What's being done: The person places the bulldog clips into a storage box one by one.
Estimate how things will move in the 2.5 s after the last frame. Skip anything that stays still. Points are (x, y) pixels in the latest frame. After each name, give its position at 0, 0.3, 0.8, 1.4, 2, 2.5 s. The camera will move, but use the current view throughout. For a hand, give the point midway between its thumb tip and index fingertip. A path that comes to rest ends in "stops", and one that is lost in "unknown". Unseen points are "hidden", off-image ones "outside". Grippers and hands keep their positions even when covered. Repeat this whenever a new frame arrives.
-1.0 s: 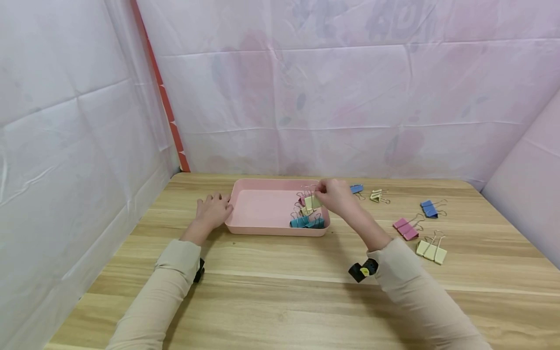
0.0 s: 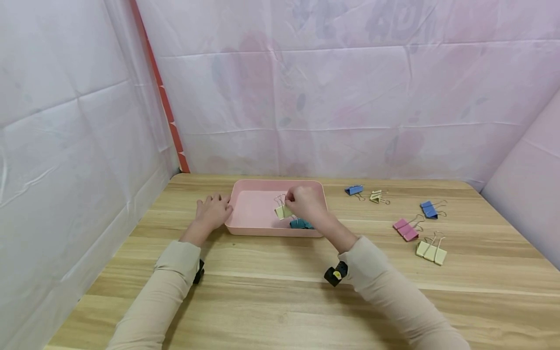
yellow binder clip: (283, 211) (278, 214) (274, 221) stops
right hand: (296, 204) (290, 206) (286, 212) (285, 219) (288, 216) (305, 213)

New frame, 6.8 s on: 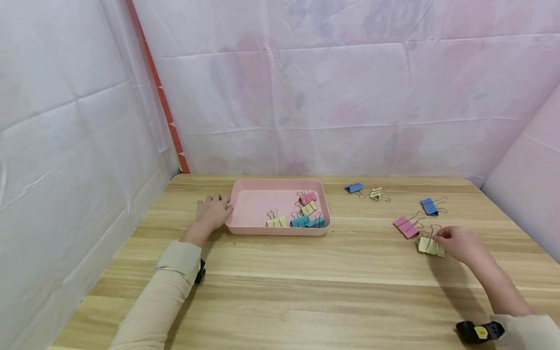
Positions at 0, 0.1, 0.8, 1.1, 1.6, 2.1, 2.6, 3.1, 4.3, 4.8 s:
yellow binder clip: (431, 247) (432, 246) (425, 236) (422, 235) (412, 230) (395, 224) (385, 221) (378, 219) (359, 214) (352, 211)
right hand: (450, 240) (450, 239) (444, 231) (442, 228) (430, 223) (411, 218) (399, 213) (393, 212) (373, 207) (364, 203)

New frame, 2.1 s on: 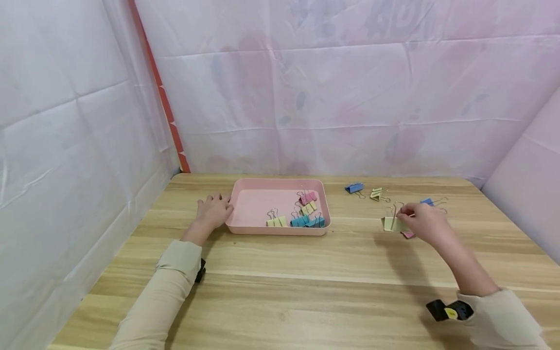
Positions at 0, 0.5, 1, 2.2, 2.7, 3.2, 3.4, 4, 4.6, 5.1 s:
yellow binder clip: (395, 225) (385, 221) (378, 220) (359, 214) (352, 211) (345, 208) (342, 207) (332, 203) (324, 201) (317, 200)
right hand: (411, 218) (399, 214) (393, 212) (373, 207) (364, 204) (359, 201) (355, 200) (346, 196) (336, 194) (329, 193)

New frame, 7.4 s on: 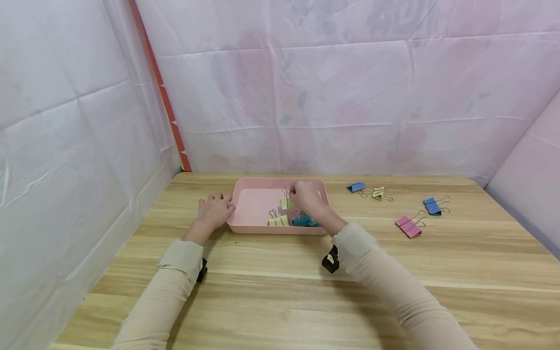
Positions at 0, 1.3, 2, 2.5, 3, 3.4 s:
right hand: (301, 197) (300, 205) (317, 192) (349, 185) (373, 186) (389, 182)

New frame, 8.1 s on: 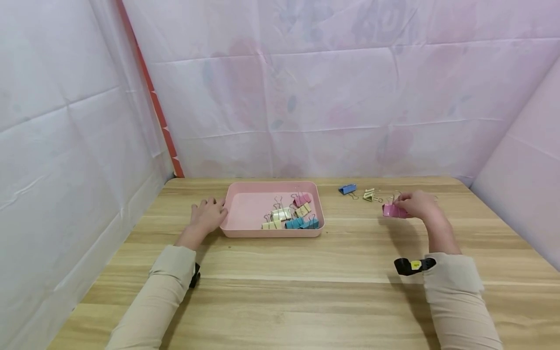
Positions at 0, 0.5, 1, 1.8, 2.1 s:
large pink binder clip: (395, 211) (383, 209) (376, 204) (359, 199) (355, 198)
right hand: (409, 207) (397, 204) (388, 200) (371, 193) (366, 193)

